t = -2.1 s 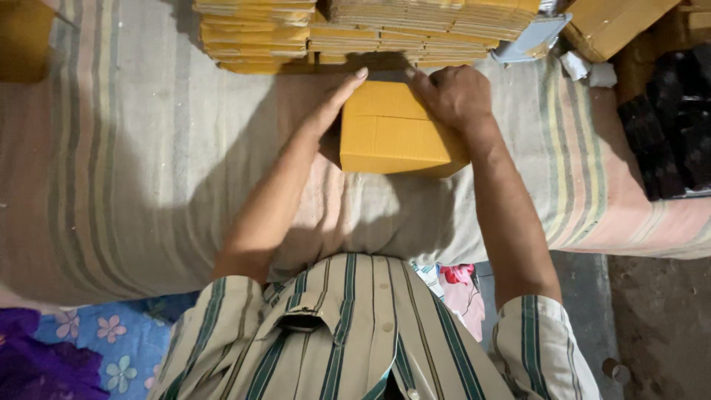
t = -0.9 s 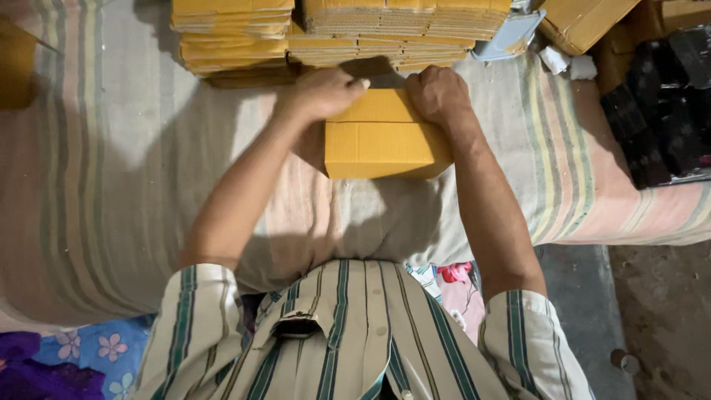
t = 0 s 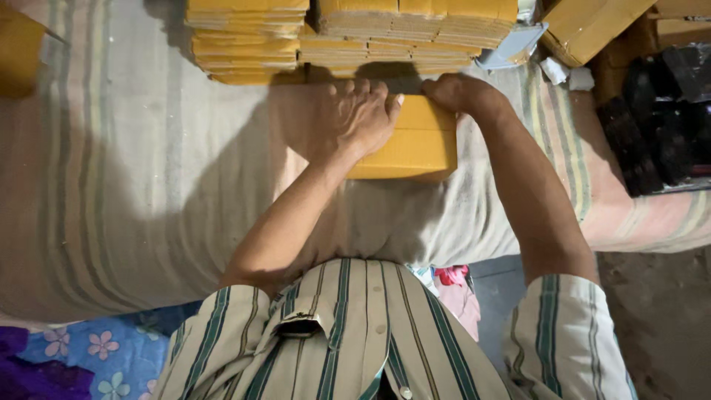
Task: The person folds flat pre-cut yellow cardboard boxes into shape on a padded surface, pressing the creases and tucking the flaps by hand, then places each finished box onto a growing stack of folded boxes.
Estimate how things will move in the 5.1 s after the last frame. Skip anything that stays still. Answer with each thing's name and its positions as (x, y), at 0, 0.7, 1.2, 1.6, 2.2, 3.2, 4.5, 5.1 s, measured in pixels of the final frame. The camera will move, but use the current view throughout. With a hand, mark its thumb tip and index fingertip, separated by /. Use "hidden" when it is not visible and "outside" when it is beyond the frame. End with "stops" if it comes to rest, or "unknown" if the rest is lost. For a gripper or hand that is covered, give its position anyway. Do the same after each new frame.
left hand: (399, 99)/(381, 94) (381, 181)/(376, 109) (368, 178)/(336, 117) (365, 166)/(338, 116) (379, 176)/(348, 116) (375, 159)/(345, 107) (398, 88)/(384, 83) (456, 82)/(442, 93)
right hand: (424, 86)/(432, 97) (396, 179)/(428, 105) (365, 185)/(403, 107) (327, 156)/(361, 91) (391, 118)/(430, 78) (316, 123)/(350, 73) (441, 102)/(448, 78) (437, 107)/(478, 74)

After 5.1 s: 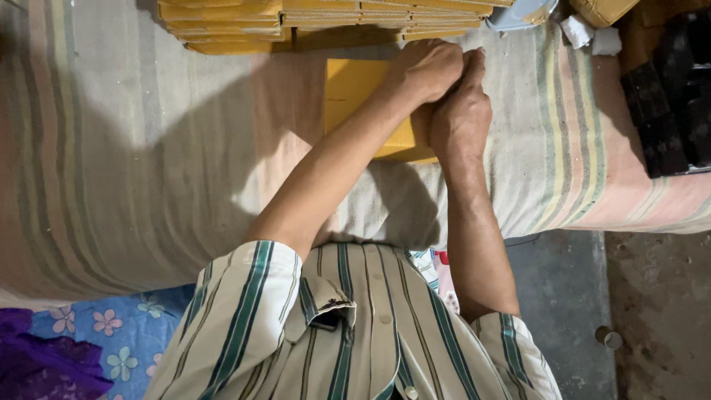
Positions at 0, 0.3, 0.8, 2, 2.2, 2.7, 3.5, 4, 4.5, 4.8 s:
left hand: (461, 58)/(445, 70) (407, 57)/(388, 78) (369, 73)/(357, 60) (373, 51)/(351, 29) (347, 60)/(325, 32) (356, 69)/(332, 29) (380, 64)/(358, 25) (367, 55)/(359, 39) (365, 42)/(346, 42) (365, 62)/(347, 32)
right hand: (439, 88)/(485, 51) (447, 92)/(468, 49) (377, 69)/(401, 50) (391, 50)/(418, 12) (431, 47)/(466, 8) (427, 67)/(467, 24) (399, 62)/(417, 21) (384, 42)/(400, 48) (399, 43)/(412, 29) (406, 50)/(426, 19)

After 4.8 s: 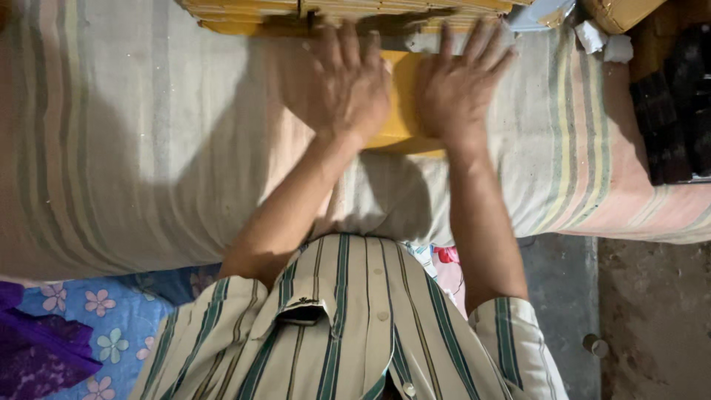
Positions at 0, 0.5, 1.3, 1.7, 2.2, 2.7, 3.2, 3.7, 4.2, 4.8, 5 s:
yellow cardboard box: (403, 102) (400, 101) (398, 94) (399, 92) (399, 92) (388, 74) (378, 111) (378, 100) stops
left hand: (383, 65)/(367, 33) (375, 153)/(371, 84) (363, 157)/(351, 98) (349, 99)/(336, 81) (351, 67)/(350, 74) (353, 136)/(336, 53) (338, 116)/(329, 87) (345, 102)/(302, 36) (288, 84)/(326, 54) (334, 95)/(302, 36) (336, 92)/(321, 46)
right hand: (424, 55)/(446, 25) (394, 142)/(424, 76) (381, 133)/(403, 94) (437, 97)/(450, 82) (452, 70)/(442, 82) (422, 138)/(446, 68) (425, 121)/(439, 107) (422, 118)/(468, 72) (447, 99)/(433, 82) (440, 98)/(437, 75) (434, 100)/(456, 62)

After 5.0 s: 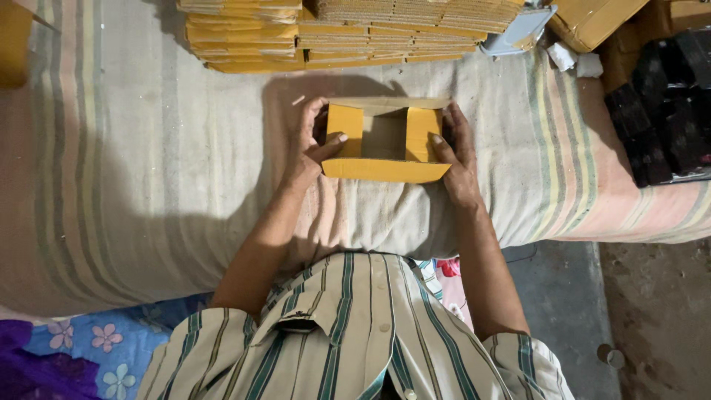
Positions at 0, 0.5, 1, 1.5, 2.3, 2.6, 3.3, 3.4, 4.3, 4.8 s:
left hand: (348, 137)/(333, 99) (312, 132)/(348, 111) (315, 137)/(325, 94) (296, 135)/(297, 90) (396, 123)/(381, 102) (385, 114)/(365, 107) (361, 91)/(341, 82) (362, 90)/(337, 77) (367, 93)/(365, 90) (365, 86)/(358, 91)
right hand: (436, 139)/(452, 105) (460, 129)/(455, 102) (371, 129)/(397, 90) (314, 127)/(329, 87) (408, 118)/(427, 91) (404, 131)/(433, 102) (369, 102)/(384, 85) (376, 100)/(390, 82) (380, 100)/(385, 96) (377, 96)/(385, 98)

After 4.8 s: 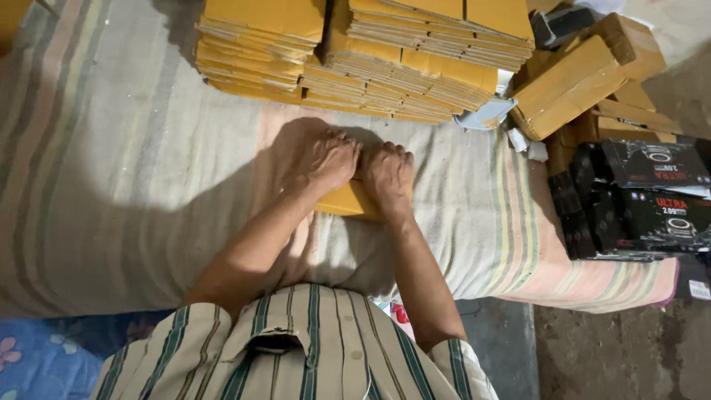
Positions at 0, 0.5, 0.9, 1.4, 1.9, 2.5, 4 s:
yellow cardboard box: (359, 184) (361, 184) (358, 181) (359, 177) (357, 175) (361, 176) (357, 168)
left hand: (360, 142)/(352, 144) (345, 140)/(333, 146) (335, 134)/(324, 145) (336, 123)/(333, 129) (345, 125)/(345, 129) (349, 143)/(340, 133) (331, 209)/(328, 141)
right hand: (368, 152)/(375, 154) (387, 158)/(395, 159) (363, 150)/(370, 146) (342, 143)/(347, 137) (375, 151)/(384, 142) (373, 154)/(391, 139) (360, 210)/(396, 153)

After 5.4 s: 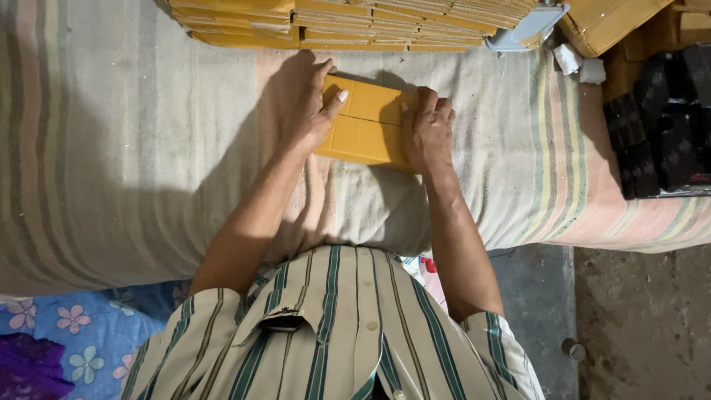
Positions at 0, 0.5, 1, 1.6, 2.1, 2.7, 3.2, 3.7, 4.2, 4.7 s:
left hand: (344, 94)/(329, 62) (342, 94)/(323, 61) (344, 94)/(332, 62) (329, 90)/(329, 70) (327, 90)/(328, 71) (333, 94)/(324, 72) (314, 81)/(314, 73) (336, 96)/(338, 69) (327, 88)/(337, 73) (379, 122)/(374, 84)
right hand: (408, 108)/(423, 90) (417, 137)/(434, 106) (398, 115)/(432, 86) (346, 110)/(350, 77) (353, 105)/(368, 91) (402, 88)/(408, 88) (321, 90)/(333, 73) (392, 98)/(419, 84) (318, 162)/(339, 91) (408, 125)/(427, 94)

